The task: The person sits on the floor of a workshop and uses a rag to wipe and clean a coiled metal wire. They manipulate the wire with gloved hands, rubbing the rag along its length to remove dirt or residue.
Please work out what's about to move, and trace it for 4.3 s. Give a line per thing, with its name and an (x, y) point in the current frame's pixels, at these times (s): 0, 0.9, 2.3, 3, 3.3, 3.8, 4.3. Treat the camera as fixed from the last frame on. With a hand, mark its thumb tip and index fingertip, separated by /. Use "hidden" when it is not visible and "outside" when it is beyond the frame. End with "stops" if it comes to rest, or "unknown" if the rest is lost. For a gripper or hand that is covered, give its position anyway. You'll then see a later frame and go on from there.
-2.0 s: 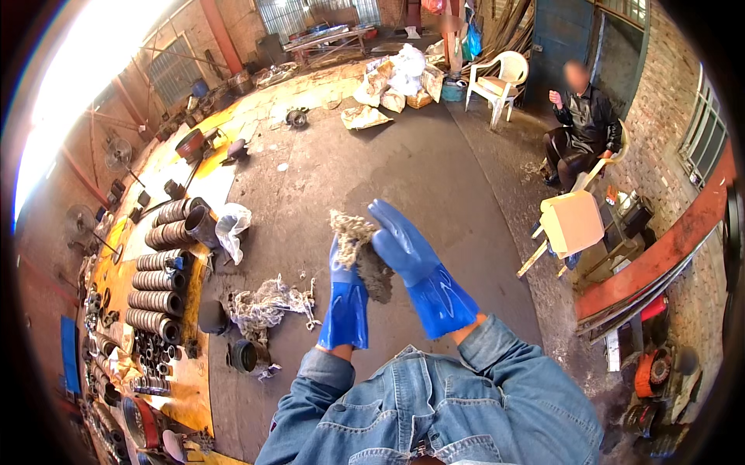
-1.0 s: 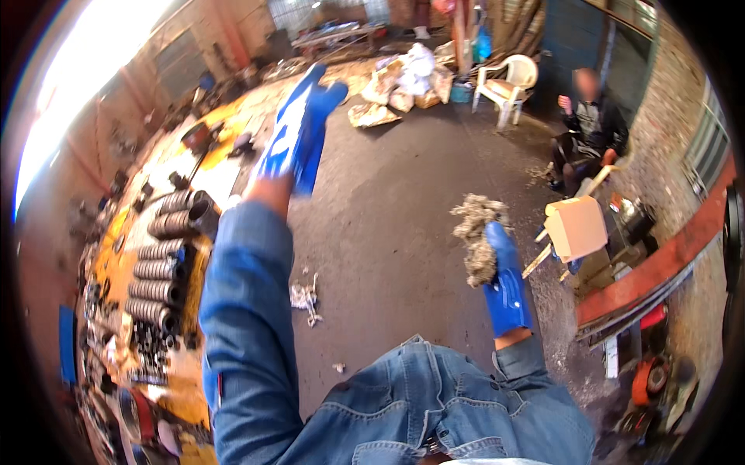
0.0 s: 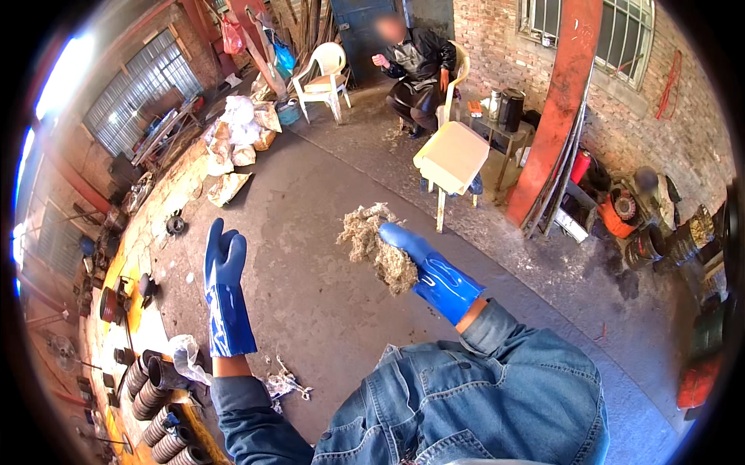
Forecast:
dirty cotton-waste rag: (377, 245) (457, 245) (365, 226) (342, 276) (306, 273) (291, 281) (349, 286)
left hand: (239, 237)/(219, 223) (173, 163)/(155, 153) (303, 308)/(289, 296) (353, 284)/(329, 257) (320, 274)/(297, 254) (272, 275)/(285, 262) (330, 270)/(345, 262)
right hand: (376, 229)/(358, 223) (468, 222)/(448, 224) (358, 219)/(350, 224) (332, 243)/(311, 256) (313, 249)/(292, 269) (334, 220)/(293, 238) (344, 191)/(324, 196)

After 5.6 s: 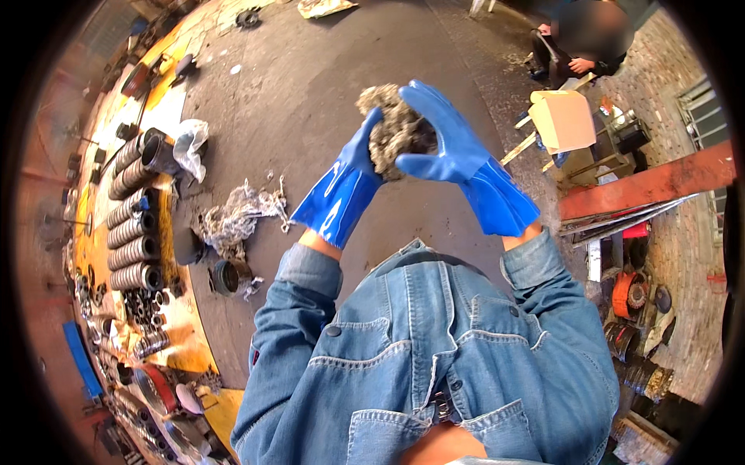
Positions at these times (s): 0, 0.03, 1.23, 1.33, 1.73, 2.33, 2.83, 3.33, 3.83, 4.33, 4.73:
dirty cotton-waste rag: (395, 128) (395, 127) (331, 185) (337, 193) (407, 187) (336, 180) (336, 117) (387, 169) (371, 186) (453, 103) (384, 147)
left hand: (373, 107)/(400, 106) (376, 106)/(402, 105) (369, 111)/(399, 105) (363, 103)/(391, 98) (325, 70)/(363, 55) (293, 74)/(329, 37) (369, 25)/(463, 1) (337, 36)/(414, 15) (349, 44)/(375, 41) (408, 131)/(411, 95) (422, 155)/(429, 131)
right hand: (404, 157)/(411, 89) (399, 162)/(403, 95) (339, 200)/(317, 170) (346, 205)/(323, 178) (418, 185)/(403, 169) (357, 201)/(332, 173) (383, 111)/(357, 114) (371, 130)/(349, 130) (368, 142)/(353, 149) (450, 99)/(452, 81) (374, 169)/(372, 133)

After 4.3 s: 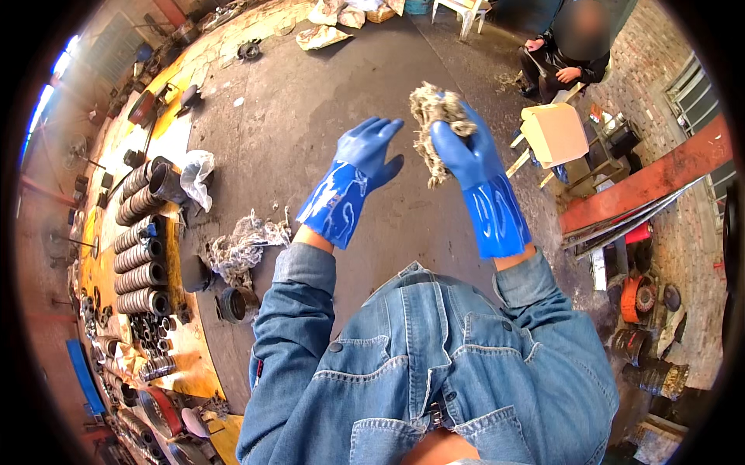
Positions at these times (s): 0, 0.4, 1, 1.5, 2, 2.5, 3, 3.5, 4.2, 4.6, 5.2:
dirty cotton-waste rag: (438, 126) (379, 171) (417, 160) (406, 162) (352, 136) (466, 189) (445, 193) (443, 194) (418, 154) (457, 199) (378, 165)
left hand: (401, 155)/(402, 121) (417, 178)/(422, 155) (382, 158)/(356, 121) (418, 170)/(410, 125) (353, 130)/(353, 117) (465, 203)/(470, 163) (453, 202)/(453, 175) (445, 208)/(451, 172) (419, 159)/(417, 127) (446, 218)/(467, 188) (367, 142)/(385, 135)
right hand: (435, 122)/(436, 105) (371, 192)/(368, 159) (438, 137)/(412, 135) (417, 138)/(386, 140) (394, 181)/(396, 156) (397, 209)/(386, 181) (389, 228)/(375, 212) (403, 191)/(388, 180) (391, 149)/(374, 159) (419, 124)/(391, 130) (463, 90)/(432, 78)

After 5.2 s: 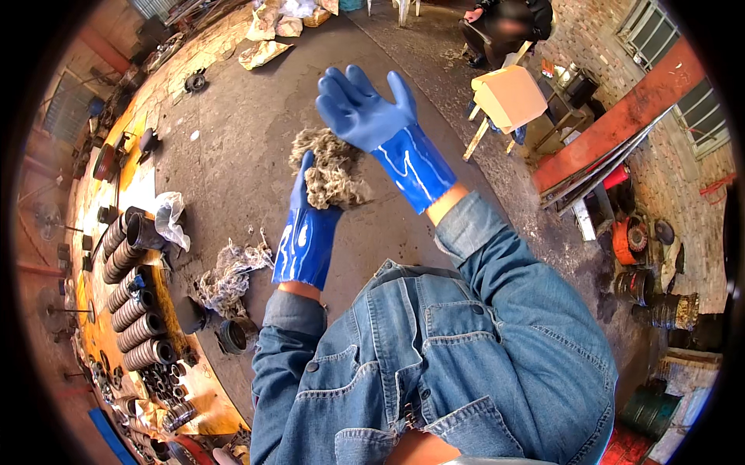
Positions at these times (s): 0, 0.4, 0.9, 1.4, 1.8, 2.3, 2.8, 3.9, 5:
dirty cotton-waste rag: (329, 170) (362, 188) (321, 150) (354, 166) (324, 168) (390, 141) (370, 161) (307, 192) (283, 170)
left hand: (314, 150)/(331, 139) (353, 149)/(367, 140) (302, 133)/(317, 118) (322, 149)/(349, 138) (298, 155)/(326, 139) (308, 148)/(301, 134) (395, 183)/(364, 131) (278, 167)/(308, 154) (248, 193)/(281, 159)
right hand: (397, 75)/(361, 71) (354, 66)/(321, 68) (417, 130)/(393, 139) (400, 99)/(364, 95) (316, 179)/(317, 140) (390, 110)/(367, 106) (370, 123)/(343, 136) (313, 218)/(294, 153) (288, 177)/(286, 155)

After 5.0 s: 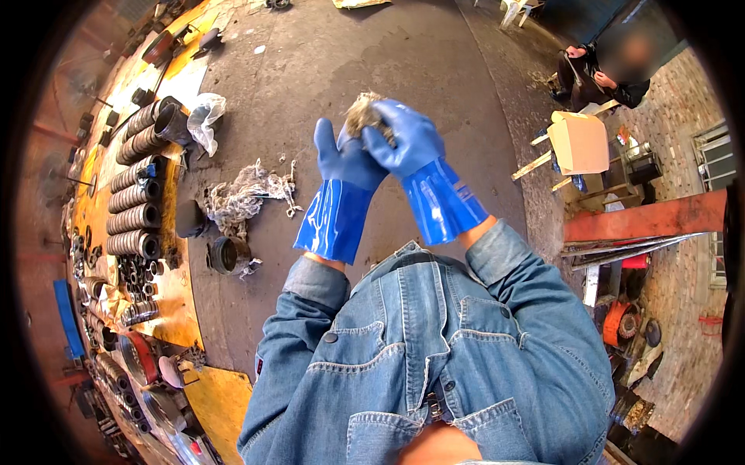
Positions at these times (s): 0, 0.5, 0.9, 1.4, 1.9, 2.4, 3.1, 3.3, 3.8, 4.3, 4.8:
dirty cotton-waste rag: (367, 117) (436, 117) (378, 169) (449, 147) (427, 136) (318, 146) (357, 172) (365, 166) (455, 123) (447, 123) (436, 119)
left hand: (317, 124)/(365, 105) (385, 131)/(356, 104) (382, 145)/(376, 114) (414, 164)/(377, 107) (437, 149)/(431, 119) (311, 118)/(332, 115) (345, 127)/(381, 113) (350, 121)/(388, 114) (412, 129)/(386, 82) (455, 150)/(423, 90) (432, 126)/(409, 85)
right hand: (370, 127)/(376, 104) (446, 110)/(437, 104) (390, 182)/(383, 166) (470, 131)/(450, 129) (444, 130)/(410, 134) (529, 94)/(522, 107) (373, 205)/(367, 129) (376, 195)/(372, 128) (452, 115)/(436, 103) (456, 109)/(424, 106) (445, 123)/(415, 108)

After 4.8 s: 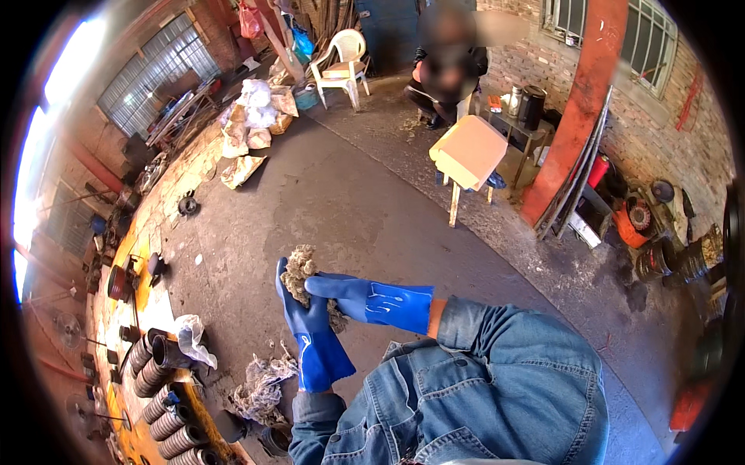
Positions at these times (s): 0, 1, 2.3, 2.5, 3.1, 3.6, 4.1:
dirty cotton-waste rag: (306, 280) (357, 354) outside outside outside outside hidden
left hand: (315, 281)/(281, 263) (355, 317)/(361, 307) outside outside outside outside unknown
right hand: (309, 282)/(291, 281) (313, 269)/(295, 285) outside outside outside outside unknown

